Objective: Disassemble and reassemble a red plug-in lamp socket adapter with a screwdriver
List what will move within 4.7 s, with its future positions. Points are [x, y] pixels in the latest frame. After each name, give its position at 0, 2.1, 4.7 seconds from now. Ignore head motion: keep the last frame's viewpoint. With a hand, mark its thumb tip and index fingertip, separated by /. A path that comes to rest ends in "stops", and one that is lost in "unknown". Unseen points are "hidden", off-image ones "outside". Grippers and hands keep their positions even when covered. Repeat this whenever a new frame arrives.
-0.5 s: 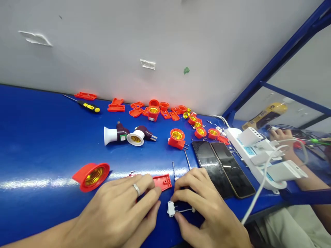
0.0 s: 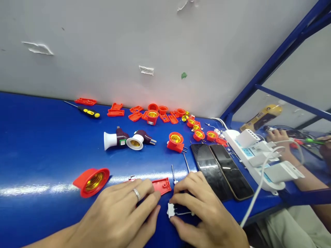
white switch with wire and plug pin: [171, 210] [174, 206] [141, 241]
right hand: [177, 209]/[170, 205] [207, 223]/[201, 219] [181, 221]/[176, 227]

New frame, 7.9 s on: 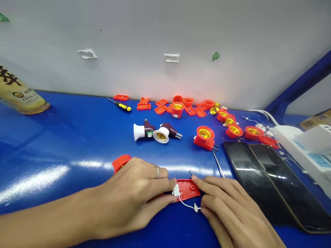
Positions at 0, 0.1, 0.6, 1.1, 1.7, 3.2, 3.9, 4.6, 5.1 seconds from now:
white switch with wire and plug pin: [176, 191] [176, 190] [176, 208] [179, 211] [177, 212] [178, 205] [177, 210] [175, 225] [173, 226]
red housing base half: [187, 189] [187, 189] [186, 196] [188, 193] [188, 196] [187, 195] [183, 201] [184, 221] [183, 219]
left hand: [178, 190]/[172, 195] [177, 193]/[174, 196] [171, 205]/[166, 211] [167, 203]/[167, 210] [160, 212]/[167, 219] [166, 212]/[166, 229] [178, 207]/[181, 212] [167, 221]/[176, 227] [175, 223]/[178, 233]
right hand: [207, 200]/[197, 200] [208, 201]/[199, 202] [175, 210]/[174, 201] [182, 207]/[175, 211] [175, 214]/[173, 217] [212, 212]/[205, 214] [197, 222]/[204, 195] [186, 225]/[182, 224] [192, 237]/[178, 225]

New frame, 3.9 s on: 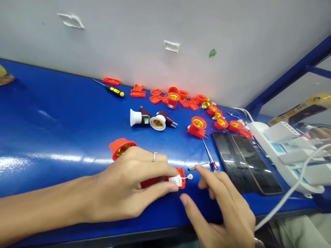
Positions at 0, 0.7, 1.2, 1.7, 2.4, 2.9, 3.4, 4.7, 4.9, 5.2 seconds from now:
white switch with wire and plug pin: [176, 181] [174, 193] [172, 194] [172, 201] [172, 188] [173, 190] [165, 180] [168, 190] [166, 190] [165, 185]
red housing base half: [178, 178] [179, 193] [178, 190] [177, 196] [177, 186] [177, 180] [175, 181] stops
left hand: [178, 178]/[178, 184] [168, 189]/[175, 195] [176, 189]/[176, 200] [174, 202]/[163, 203] unknown
right hand: [191, 191]/[198, 169] [184, 191]/[180, 192] [189, 199]/[175, 195] [186, 197]/[180, 197] [198, 191]/[191, 192] [203, 188]/[196, 183] [199, 186]/[190, 182] [200, 188]/[188, 185] [200, 187]/[189, 185] [197, 183]/[188, 186]

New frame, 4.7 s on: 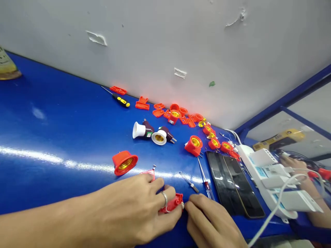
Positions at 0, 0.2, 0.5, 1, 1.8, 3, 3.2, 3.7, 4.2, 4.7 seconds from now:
white switch with wire and plug pin: [167, 209] [165, 210] [164, 204] [167, 201] hidden [164, 208] [170, 213] [173, 212] [170, 211] [166, 208]
red housing base half: [173, 203] [172, 204] [173, 202] [177, 201] hidden [173, 207] [176, 210] [177, 206] [175, 206] [174, 207]
plug pin with short white wire: [191, 185] [191, 185] [191, 185] [191, 185] [192, 185] [199, 203] [190, 207] [188, 202] [185, 197] [188, 202]
left hand: [158, 215]/[178, 210] [155, 211]/[182, 206] [153, 207]/[183, 203] [160, 203]/[183, 203] unknown
right hand: [199, 210]/[186, 206] [198, 208]/[187, 205] [195, 204]/[186, 206] [208, 215]/[188, 206] [201, 184]/[195, 183] [209, 198]/[204, 200] [206, 201]/[199, 206] [197, 197]/[188, 202] [198, 196]/[191, 198] [200, 198]/[193, 202]

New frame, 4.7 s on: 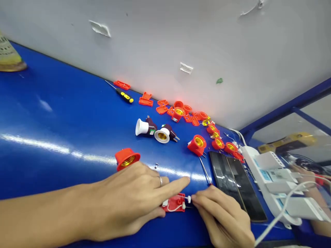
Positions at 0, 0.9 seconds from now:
plug pin with short white wire: [189, 199] [185, 193]
right hand: [202, 196]/[194, 200] [195, 194]/[188, 196]

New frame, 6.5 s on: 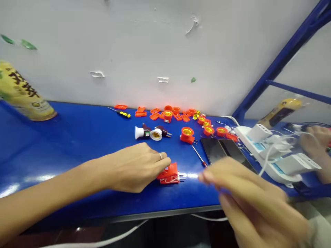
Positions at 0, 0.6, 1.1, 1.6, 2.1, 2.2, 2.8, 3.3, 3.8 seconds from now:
white switch with wire and plug pin: [163, 180] [165, 179] [166, 178] [170, 181] [170, 184] [170, 184] [168, 186] [163, 193] [163, 197]
red housing base half: [170, 179] [172, 179] [172, 179] [176, 181] [176, 183] [176, 185] [175, 186] [170, 192] [171, 195]
red housing cover with switch opening: [169, 170] [172, 171] [156, 157] [156, 157] [156, 154] [156, 155] [157, 158] [158, 157] hidden
plug pin with short white wire: [179, 174] [182, 173] hidden hidden hidden hidden hidden hidden [184, 183]
left hand: [153, 164]/[154, 174] [159, 170]/[162, 176] [144, 152]/[152, 158] [142, 157]/[153, 160] [141, 153]/[154, 157] [143, 153]/[155, 157] [148, 155]/[156, 159] [149, 152]/[149, 161] unknown
right hand: [200, 163]/[196, 157] [176, 182]/[173, 171] [169, 175]/[164, 169] [168, 177]/[165, 173] [166, 181]/[164, 172] [166, 182]/[165, 172] [163, 182]/[163, 176] [163, 187]/[168, 179] unknown

